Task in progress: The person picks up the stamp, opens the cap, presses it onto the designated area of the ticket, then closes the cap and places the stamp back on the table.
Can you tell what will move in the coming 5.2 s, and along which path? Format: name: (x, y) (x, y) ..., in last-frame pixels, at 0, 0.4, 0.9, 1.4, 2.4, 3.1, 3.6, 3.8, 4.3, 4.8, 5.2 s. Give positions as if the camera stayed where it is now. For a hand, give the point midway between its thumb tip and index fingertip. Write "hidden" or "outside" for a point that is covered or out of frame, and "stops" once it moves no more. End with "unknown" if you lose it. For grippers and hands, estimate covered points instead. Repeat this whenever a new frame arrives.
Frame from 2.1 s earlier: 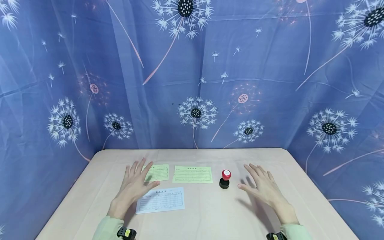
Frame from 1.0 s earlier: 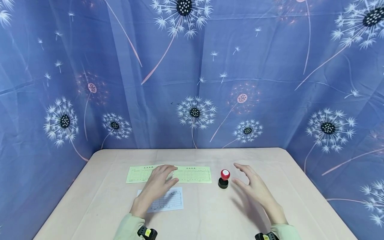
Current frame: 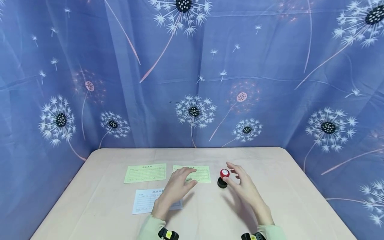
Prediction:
black round stamp cap: (222, 185) (222, 185) (222, 185) (222, 184) (219, 180) (217, 178) stops
left hand: (198, 176) (201, 176) (202, 177) (202, 177) (208, 176) (213, 176) (215, 177) (217, 178) (218, 177) (219, 176) (221, 177)

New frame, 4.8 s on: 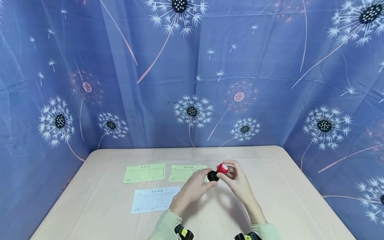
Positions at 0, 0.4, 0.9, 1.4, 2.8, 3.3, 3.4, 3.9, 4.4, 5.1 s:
red-handled stamp: (220, 171) (221, 171) (222, 171) (223, 170) (232, 169) (233, 171) (233, 171) (236, 171) stops
black round stamp cap: (212, 177) (213, 176) (214, 176) (214, 175) (212, 182) (215, 184) (216, 184) (217, 183) (222, 182) (225, 186)
left hand: (217, 175) (219, 176) (220, 176) (220, 175) (218, 181) (220, 183) (221, 185) (222, 184) (226, 181) (229, 186)
right hand: (222, 169) (223, 168) (224, 168) (226, 167) (236, 164) (237, 166) (238, 166) (241, 166) stops

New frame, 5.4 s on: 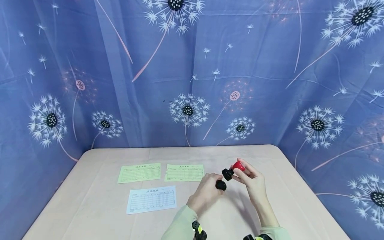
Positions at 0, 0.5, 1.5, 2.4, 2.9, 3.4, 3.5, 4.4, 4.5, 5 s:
red-handled stamp: (233, 169) (235, 170) (232, 170) (229, 169) (230, 169) (226, 168) (225, 167) (215, 164) (214, 163) (207, 163)
left hand: (225, 184) (220, 184) (187, 172) (177, 171) stops
right hand: (239, 165) (241, 165) (237, 164) (234, 164) (235, 164) (231, 162) (230, 162) (218, 158) (216, 158) (209, 158)

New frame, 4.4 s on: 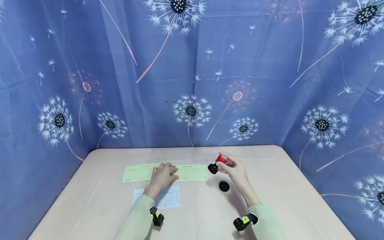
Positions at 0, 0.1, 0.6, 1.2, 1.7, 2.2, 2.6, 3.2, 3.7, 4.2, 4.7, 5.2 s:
red-handled stamp: (218, 163) (216, 163) (210, 162) (206, 163) (204, 162) (204, 164) (204, 165) (203, 167) stops
right hand: (221, 158) (219, 158) (212, 158) (207, 158) (205, 159) (204, 160) (204, 162) (202, 164) stops

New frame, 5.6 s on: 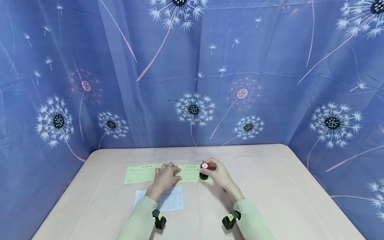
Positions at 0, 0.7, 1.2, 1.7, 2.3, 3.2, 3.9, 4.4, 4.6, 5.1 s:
right hand: (203, 166) (204, 167) (204, 167) (204, 167) (203, 167) (204, 165) (207, 162) (210, 162) stops

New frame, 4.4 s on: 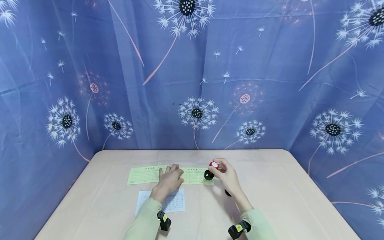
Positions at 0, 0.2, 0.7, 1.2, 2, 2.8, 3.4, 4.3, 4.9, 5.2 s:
red-handled stamp: (212, 169) (213, 169) (214, 170) (213, 170) (215, 171) (215, 171) (217, 172) (214, 175) (210, 176) (208, 178)
left hand: (186, 176) (186, 175) (185, 172) (182, 178) (169, 188) (155, 201) (154, 204) (154, 204) unknown
right hand: (212, 165) (213, 166) (214, 166) (215, 166) (216, 167) (216, 167) (217, 168) (214, 171) (211, 172) (208, 174)

